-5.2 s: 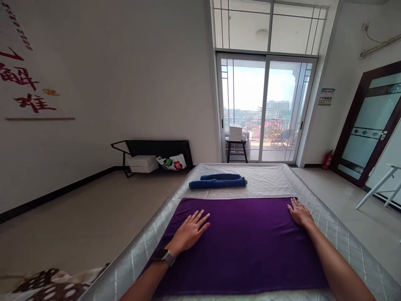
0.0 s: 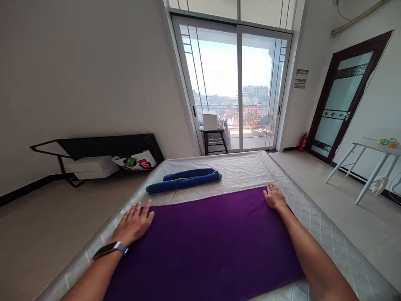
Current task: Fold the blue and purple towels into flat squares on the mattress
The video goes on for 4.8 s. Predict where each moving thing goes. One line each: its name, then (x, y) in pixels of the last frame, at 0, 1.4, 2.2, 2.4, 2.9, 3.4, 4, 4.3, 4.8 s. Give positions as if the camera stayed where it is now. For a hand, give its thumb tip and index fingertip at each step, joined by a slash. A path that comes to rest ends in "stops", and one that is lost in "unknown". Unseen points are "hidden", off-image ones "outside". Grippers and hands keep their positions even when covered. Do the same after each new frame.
purple towel: (210, 242) (214, 241) (160, 271) (157, 267) (165, 257) (165, 258) (173, 247) stops
left hand: (155, 212)/(152, 203) (329, 268)/(327, 272) unknown
right hand: (264, 191)/(267, 184) (272, 183)/(271, 184) (152, 191)/(147, 191) (134, 210)/(132, 212) (149, 210)/(150, 204) (211, 195)/(210, 196) (214, 194)/(213, 196) stops

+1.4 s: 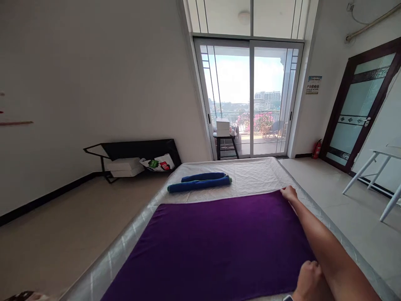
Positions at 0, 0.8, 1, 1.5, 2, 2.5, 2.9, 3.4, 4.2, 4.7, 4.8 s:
purple towel: (222, 241) (177, 261) (173, 258) (180, 250) (180, 251) (187, 243) (187, 242) (185, 241) (183, 235) (190, 248) (190, 248)
right hand: (280, 190)/(279, 191) (173, 190)/(169, 190) (158, 206)/(155, 207) (169, 207)/(170, 202) (221, 198)/(221, 199) (224, 197)/(223, 199) (224, 198)/(223, 199) (225, 198)/(222, 198) (224, 198)/(222, 195) (221, 211)/(224, 201) (224, 211)/(227, 201)

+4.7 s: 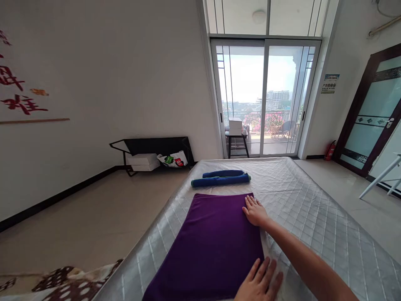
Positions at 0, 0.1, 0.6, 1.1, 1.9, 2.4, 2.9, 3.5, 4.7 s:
purple towel: (216, 239) (216, 239) (225, 239) (252, 244) (257, 241) stops
left hand: (275, 290)/(282, 272) (282, 295)/(289, 278) (270, 279)/(265, 282) (321, 288)/(310, 293) (234, 273)/(234, 247) (241, 229)/(240, 216) (242, 204)/(238, 197) (234, 201)/(232, 194) (235, 210)/(228, 201)
right hand: (242, 206)/(244, 197) (246, 206)/(247, 198) (258, 194)/(257, 191) (273, 193)/(270, 191) (265, 203)/(268, 195) (269, 201)/(273, 193) (270, 202)/(273, 194) (270, 202)/(273, 194) (273, 210)/(275, 200)

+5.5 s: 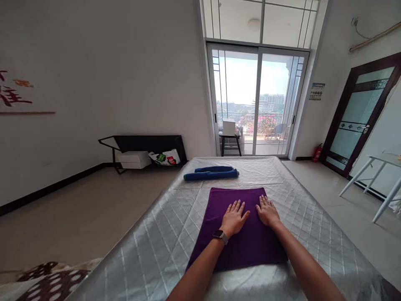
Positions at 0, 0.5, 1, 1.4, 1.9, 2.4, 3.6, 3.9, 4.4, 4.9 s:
left hand: (247, 212)/(243, 203) (218, 214)/(212, 205) (224, 213)/(217, 203) (260, 229)/(255, 215) (216, 239)/(210, 224) (221, 237)/(212, 222) (215, 242)/(207, 226) (215, 243)/(206, 226) (213, 246)/(205, 229) (257, 219)/(251, 208)

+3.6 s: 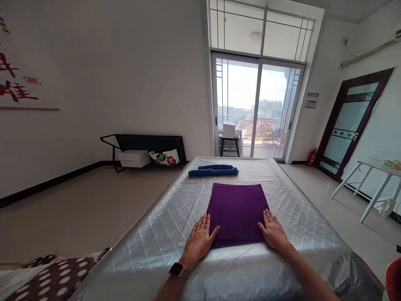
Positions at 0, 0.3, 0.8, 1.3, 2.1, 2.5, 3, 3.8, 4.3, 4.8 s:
left hand: (217, 228)/(209, 216) (217, 229)/(209, 217) (215, 232)/(208, 218) (254, 210)/(249, 202) (223, 207)/(215, 199) (221, 210)/(216, 200) (210, 203)/(203, 197) (225, 190)/(220, 186) (233, 189)/(230, 184) (230, 194)/(224, 190)
right hand: (258, 222)/(263, 210) (259, 226)/(264, 213) (256, 209)/(261, 201) (255, 210)/(260, 202) (256, 195)/(259, 189) (251, 190)/(256, 185) stops

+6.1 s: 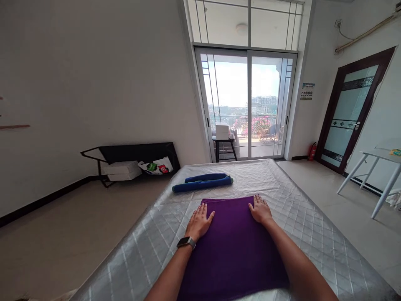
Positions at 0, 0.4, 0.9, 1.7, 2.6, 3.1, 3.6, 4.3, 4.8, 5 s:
left hand: (213, 212)/(206, 205) (226, 206)/(218, 200) (243, 206)/(241, 200) (226, 204)/(223, 197) (216, 214)/(207, 207) (215, 213)/(206, 206) unknown
right hand: (248, 202)/(254, 195) (248, 203)/(254, 195) (249, 203)/(256, 195) (248, 203)/(256, 195) (251, 203)/(256, 193) (253, 220)/(259, 208) (253, 220)/(259, 208) (255, 231)/(260, 217) (256, 242)/(262, 224) (257, 241)/(262, 224)

